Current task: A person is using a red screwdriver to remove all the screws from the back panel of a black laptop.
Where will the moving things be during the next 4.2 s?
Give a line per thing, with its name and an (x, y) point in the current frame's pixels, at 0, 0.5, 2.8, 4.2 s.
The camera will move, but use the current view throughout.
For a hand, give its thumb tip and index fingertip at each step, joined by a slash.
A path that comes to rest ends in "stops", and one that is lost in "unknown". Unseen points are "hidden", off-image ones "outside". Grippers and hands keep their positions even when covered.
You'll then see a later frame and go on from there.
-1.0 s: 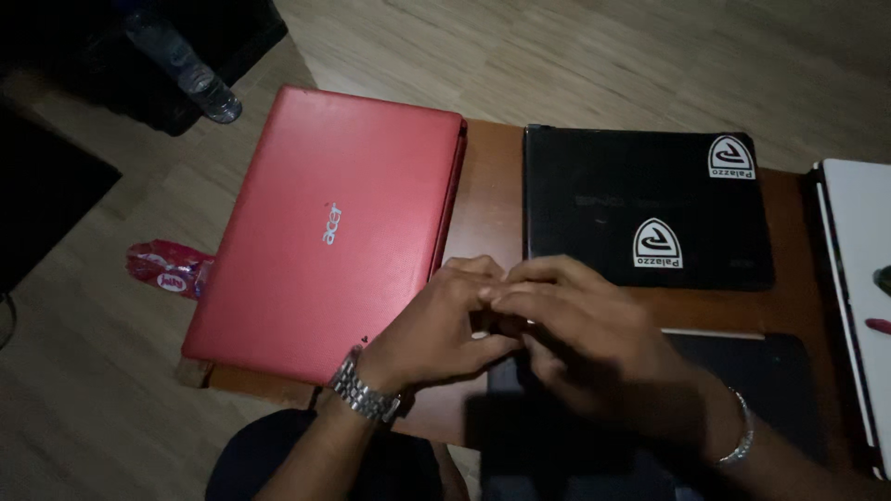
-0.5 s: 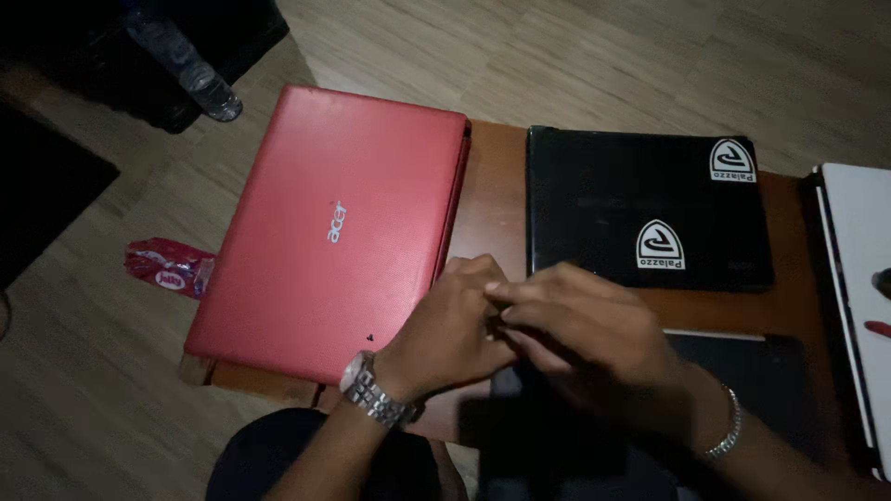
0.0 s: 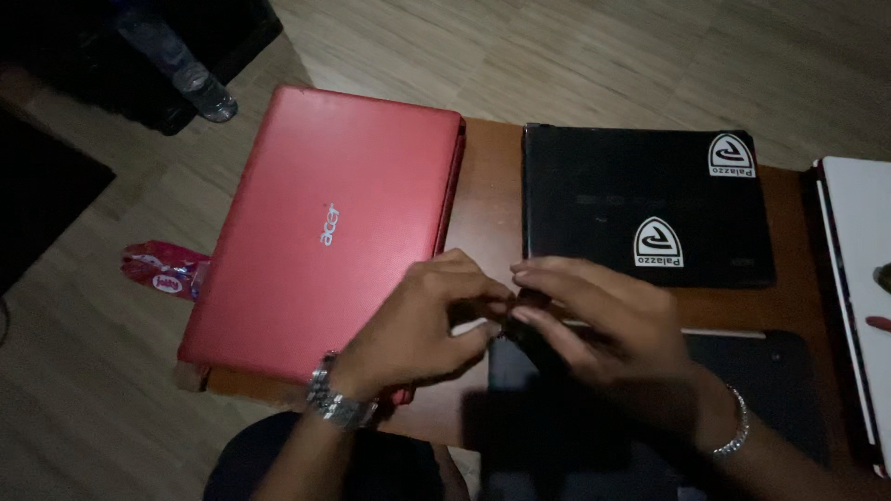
small red screwdriver: (525, 302) (559, 306) hidden hidden
black laptop with labeled back panel: (654, 423) (654, 423) (645, 419) (642, 408)
left hand: (503, 318)/(513, 310) (516, 360)/(518, 333) (500, 448)/(515, 422) (478, 359)/(453, 363)
right hand: (519, 322)/(518, 282) (549, 319)/(568, 277) (787, 411)/(802, 375) (779, 397)/(780, 397)

